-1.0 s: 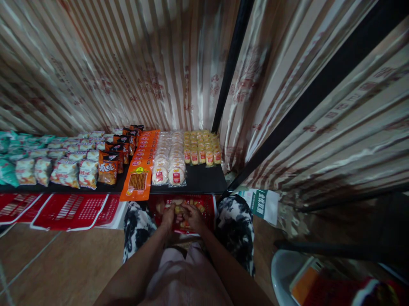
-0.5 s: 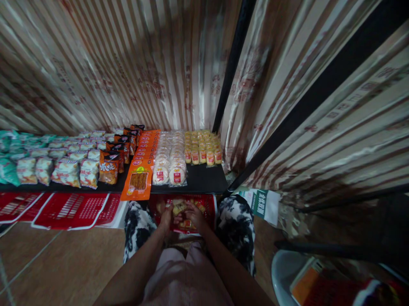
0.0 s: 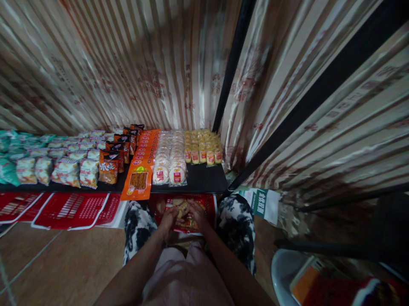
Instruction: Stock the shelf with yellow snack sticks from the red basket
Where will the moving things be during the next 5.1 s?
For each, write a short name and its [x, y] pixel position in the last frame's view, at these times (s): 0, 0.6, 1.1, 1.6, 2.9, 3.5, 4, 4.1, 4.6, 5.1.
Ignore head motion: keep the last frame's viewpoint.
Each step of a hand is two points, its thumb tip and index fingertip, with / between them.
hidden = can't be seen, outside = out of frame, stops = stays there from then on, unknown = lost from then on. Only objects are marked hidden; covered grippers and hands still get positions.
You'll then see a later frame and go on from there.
yellow snack packet with red label: [183, 208] [185, 211] [188, 208] [192, 207] [206, 179] [206, 166] [205, 161] stops
left hand: [179, 209]/[180, 209] [186, 217]/[184, 210] [184, 215]/[185, 208] [187, 209]/[188, 200] [201, 185]/[200, 175] [206, 174]/[207, 169] [205, 171]/[206, 164] [204, 171]/[206, 165] [204, 171]/[204, 163] [203, 171]/[202, 164]

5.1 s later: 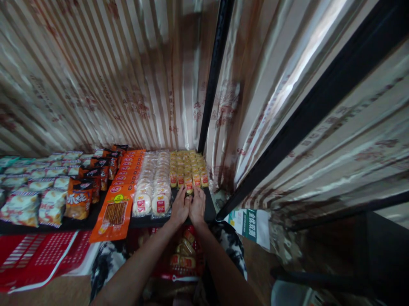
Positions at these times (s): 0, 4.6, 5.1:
left hand: [187, 198]/[187, 189] [165, 241]/[163, 243] [162, 237]/[162, 237]
right hand: [193, 197]/[192, 185] [168, 258]/[168, 248] [168, 253]/[165, 244]

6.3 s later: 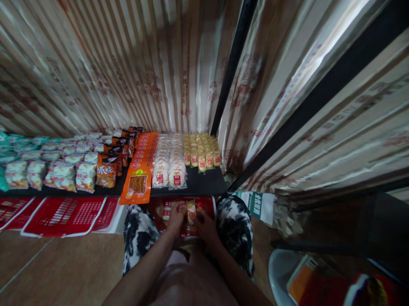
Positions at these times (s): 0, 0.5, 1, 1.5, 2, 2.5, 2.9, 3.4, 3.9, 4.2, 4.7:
yellow snack packet with red label: [191, 212] [194, 210] [196, 199] [198, 188] [197, 179] [196, 175] [196, 170] [195, 167] stops
left hand: [188, 207]/[186, 204] [188, 208]/[188, 206] [190, 202]/[192, 200] [192, 194]/[195, 188] [193, 187]/[195, 179] [193, 183]/[194, 174] [195, 177]/[194, 169] [195, 175]/[194, 167] [195, 175]/[197, 168] [196, 176]/[199, 171] [200, 178]/[199, 170]
right hand: [193, 216]/[193, 211] [196, 215]/[196, 209] [199, 206]/[197, 201] [202, 193]/[200, 187] [202, 185]/[201, 178] [201, 182]/[200, 172] [199, 178]/[201, 166] [200, 176]/[199, 166] [204, 176]/[202, 166] [203, 178]/[200, 167] [202, 180]/[199, 167]

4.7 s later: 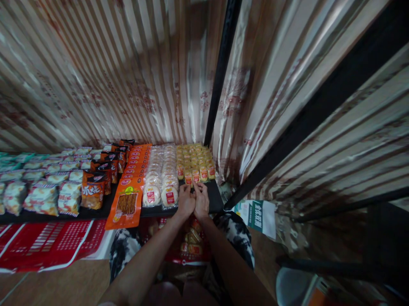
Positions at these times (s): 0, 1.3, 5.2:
left hand: [193, 194]/[193, 185] [191, 201]/[194, 195] [172, 235]/[177, 226]

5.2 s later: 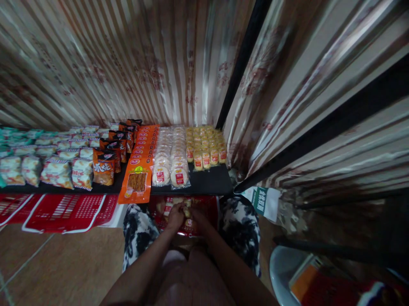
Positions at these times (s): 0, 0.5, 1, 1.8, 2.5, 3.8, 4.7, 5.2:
yellow snack packet with red label: [187, 210] [190, 210] [191, 215] [189, 211] [187, 209] [195, 170] [192, 164] [192, 164]
left hand: [180, 212]/[185, 205] [184, 214]/[189, 208] [194, 224]/[193, 211] [181, 208]/[186, 210] [181, 200]/[184, 209] [195, 185]/[197, 181] [201, 179]/[200, 170] [201, 179]/[199, 170]

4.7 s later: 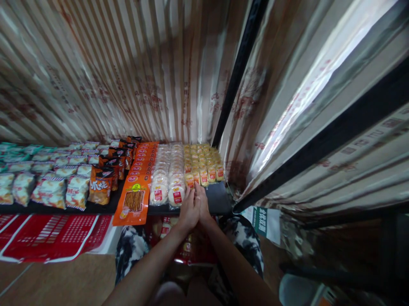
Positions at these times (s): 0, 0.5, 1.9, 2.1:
left hand: [198, 198]/[198, 189] [199, 198]/[197, 188] [212, 191]/[214, 180] [202, 192]/[205, 185]

